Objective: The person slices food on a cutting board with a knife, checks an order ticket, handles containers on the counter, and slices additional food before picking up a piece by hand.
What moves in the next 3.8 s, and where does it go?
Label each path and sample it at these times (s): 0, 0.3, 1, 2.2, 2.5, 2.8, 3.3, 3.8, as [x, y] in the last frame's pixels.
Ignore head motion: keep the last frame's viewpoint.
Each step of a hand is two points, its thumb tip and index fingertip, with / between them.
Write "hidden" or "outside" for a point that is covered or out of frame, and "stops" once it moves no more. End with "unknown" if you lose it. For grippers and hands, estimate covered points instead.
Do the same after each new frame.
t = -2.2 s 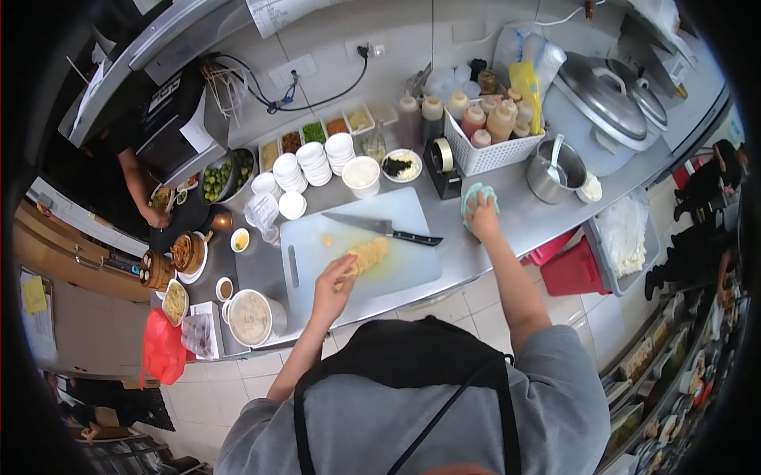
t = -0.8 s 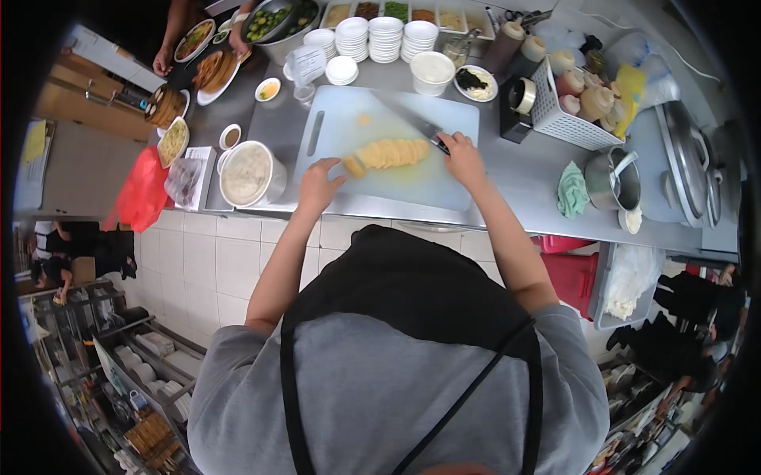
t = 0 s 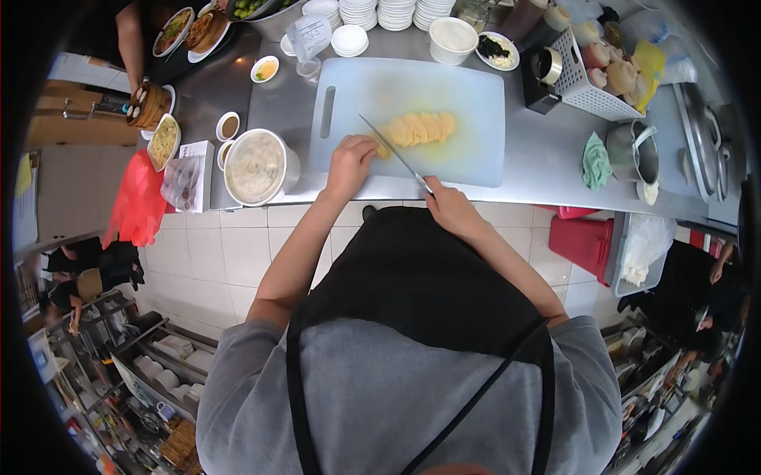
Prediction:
right hand: [429, 197]/[428, 182] [429, 199]/[430, 187] [434, 202]/[433, 185] [436, 206]/[432, 188] [437, 206]/[436, 190] [447, 218]/[445, 202] [442, 216]/[440, 201] [439, 211]/[438, 200]

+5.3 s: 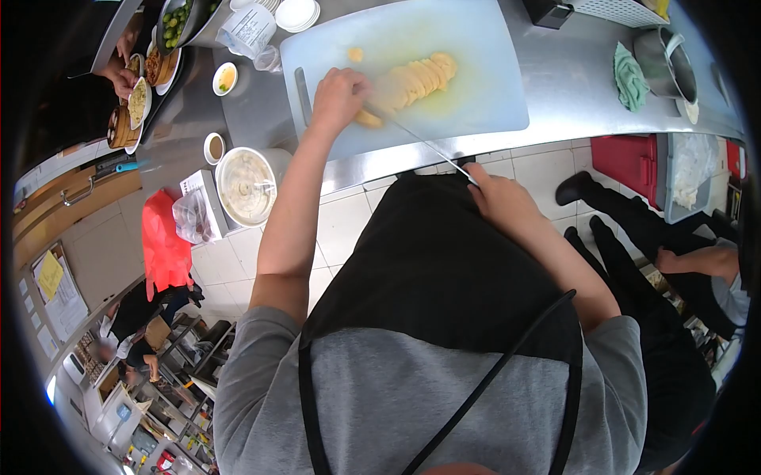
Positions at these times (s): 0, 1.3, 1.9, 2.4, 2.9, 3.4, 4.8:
black-handled kitchen knife: [430, 146] [455, 142] [460, 135] [465, 126] [465, 126] [451, 115] [414, 148]
left hand: [367, 94]/[365, 88] [386, 119]/[382, 117] [370, 106]/[363, 106] [380, 106]/[375, 95] [375, 106]/[370, 97] [367, 128]/[377, 113] [359, 130]/[363, 124]
right hand: [472, 188]/[474, 174] [492, 182]/[494, 166] [497, 179]/[498, 163] [502, 175]/[505, 159] [502, 176]/[505, 159] [491, 169]/[492, 151] [469, 190]/[464, 175]

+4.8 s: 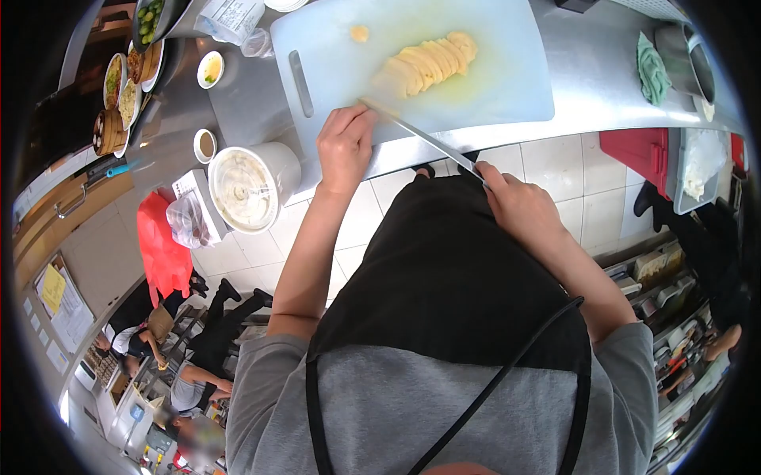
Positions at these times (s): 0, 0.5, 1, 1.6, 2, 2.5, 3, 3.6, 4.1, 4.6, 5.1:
black-handled kitchen knife: [432, 141] [435, 142] [427, 132] [435, 143] [417, 127] [436, 144] [439, 146] [414, 127] [429, 136] [438, 137] [430, 135]
left hand: [368, 121]/[372, 114] [367, 121]/[372, 114] [370, 119]/[373, 113] [369, 120]/[373, 113] [370, 119]/[374, 112] [369, 120]/[373, 112] [369, 121]/[372, 113] [370, 120]/[374, 112] [373, 96]/[376, 89] [370, 107]/[371, 98] [372, 120]/[375, 114]
right hand: [493, 190]/[488, 172] [495, 188]/[489, 169] [486, 177]/[481, 159] [495, 191]/[488, 170] [474, 170]/[468, 151] [494, 191]/[491, 173] [499, 195]/[494, 177] [476, 171]/[469, 155] [482, 174]/[478, 160] [480, 174]/[480, 157] [482, 178]/[482, 163]

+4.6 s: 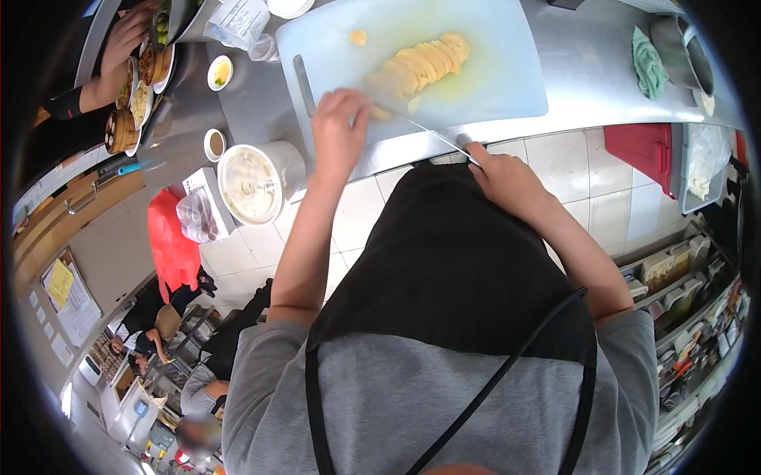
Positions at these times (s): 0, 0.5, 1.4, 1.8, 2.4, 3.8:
black-handled kitchen knife: [433, 134] [425, 132] [414, 129] [417, 129] [430, 136] [410, 131]
left hand: [368, 107]/[368, 98] [370, 119]/[373, 113] [370, 119]/[372, 113] [368, 108]/[369, 100] [368, 94]/[368, 83] [374, 129]/[368, 117]
right hand: [474, 169]/[474, 152] [477, 173]/[476, 158] [474, 169]/[468, 156] [467, 164]/[463, 150] [472, 173]/[471, 157] [459, 167]/[461, 153]

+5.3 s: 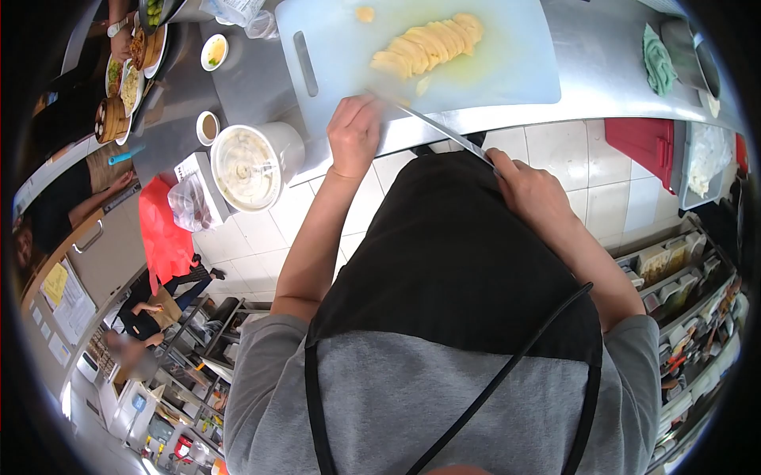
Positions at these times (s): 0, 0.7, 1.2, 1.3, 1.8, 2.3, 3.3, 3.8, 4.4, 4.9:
black-handled kitchen knife: [442, 129] [427, 119] [438, 127] [440, 129] [435, 124] [425, 113] [454, 133] [463, 136] [467, 137] [456, 131]
left hand: [376, 106]/[380, 102] [374, 109]/[380, 101] [375, 109]/[380, 102] [374, 111]/[380, 103] [376, 106]/[379, 102] [378, 107]/[381, 101] [379, 105]/[382, 100] [382, 87]/[375, 73] [374, 67]/[368, 61] [387, 109]/[388, 102]
right hand: [503, 174]/[497, 158] [490, 163]/[484, 146] [494, 170]/[493, 156] [498, 174]/[496, 160] [495, 168]/[490, 154] [485, 154]/[480, 139] [514, 183]/[513, 170] [523, 188]/[518, 172] [522, 187]/[520, 171] [510, 177]/[510, 164]

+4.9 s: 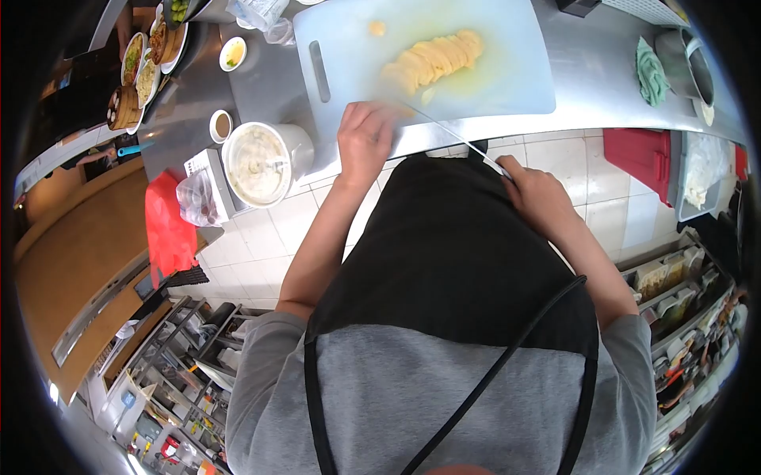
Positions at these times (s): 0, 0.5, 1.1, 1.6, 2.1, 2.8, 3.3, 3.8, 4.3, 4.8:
black-handled kitchen knife: [457, 138] [458, 142] [453, 136] [437, 128] [436, 128] [434, 133] [437, 128] [438, 135] [435, 133] [429, 124]
left hand: [394, 115]/[395, 109] [420, 95]/[418, 96] [378, 96]/[384, 88] [385, 117]/[389, 111] stops
right hand: [506, 181]/[507, 169] [500, 179]/[499, 169] [498, 177]/[501, 165] [484, 166]/[482, 148] [484, 168]/[481, 150] [488, 177]/[486, 161] [491, 176]/[488, 159] [491, 180]/[489, 163] [488, 175]/[485, 161] [482, 165]/[481, 150]

